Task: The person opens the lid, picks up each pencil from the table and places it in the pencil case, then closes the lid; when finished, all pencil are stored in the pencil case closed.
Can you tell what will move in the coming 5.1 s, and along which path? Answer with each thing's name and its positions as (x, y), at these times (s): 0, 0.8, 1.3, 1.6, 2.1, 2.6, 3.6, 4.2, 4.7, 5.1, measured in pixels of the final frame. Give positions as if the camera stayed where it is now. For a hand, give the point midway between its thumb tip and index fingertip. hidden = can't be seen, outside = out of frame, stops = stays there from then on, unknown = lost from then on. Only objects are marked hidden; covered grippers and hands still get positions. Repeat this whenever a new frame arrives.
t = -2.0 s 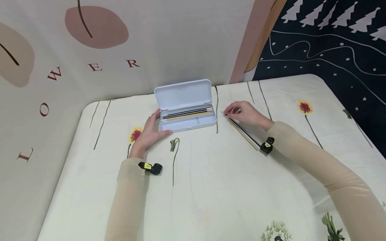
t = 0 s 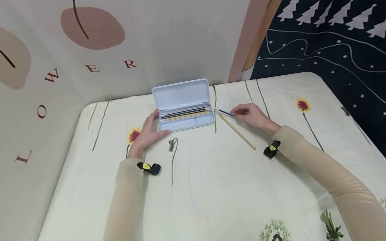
dark blue pencil: (238, 117) (226, 112) (216, 108) (207, 107) (195, 109) (185, 113) stops
right hand: (229, 114) (216, 109) (206, 106) (198, 105) (186, 108) (175, 112) (180, 112) (193, 109) (207, 110) (216, 112)

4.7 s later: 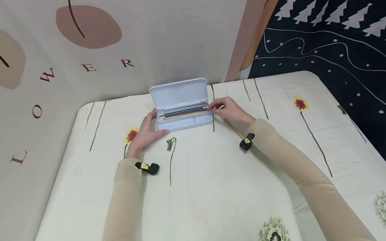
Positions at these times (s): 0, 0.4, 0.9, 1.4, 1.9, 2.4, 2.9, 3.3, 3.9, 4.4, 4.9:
yellow pencil: (234, 129) (234, 129) (234, 129) (233, 129) (235, 127) (236, 120) (233, 116) (225, 114) (209, 108) (194, 107) (186, 109)
right hand: (205, 110) (214, 111) (221, 115) (219, 120) (221, 120) (225, 117) (222, 114) (215, 112) (200, 107) (185, 106) (176, 110)

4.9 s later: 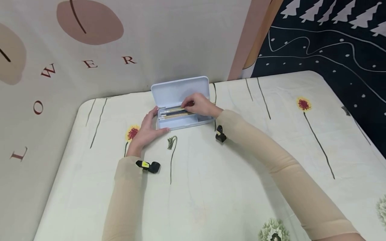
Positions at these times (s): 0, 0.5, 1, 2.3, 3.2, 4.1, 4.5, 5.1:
light blue pencil case: (183, 105) (183, 105) (183, 105) (183, 105) (184, 108) (186, 114) stops
left hand: (157, 117) (157, 117) (157, 118) (156, 117) (151, 96) (156, 116) (158, 120) (158, 121)
right hand: (178, 108) (175, 106) (181, 107) (203, 78) (205, 87) (204, 109) (202, 114) (202, 115)

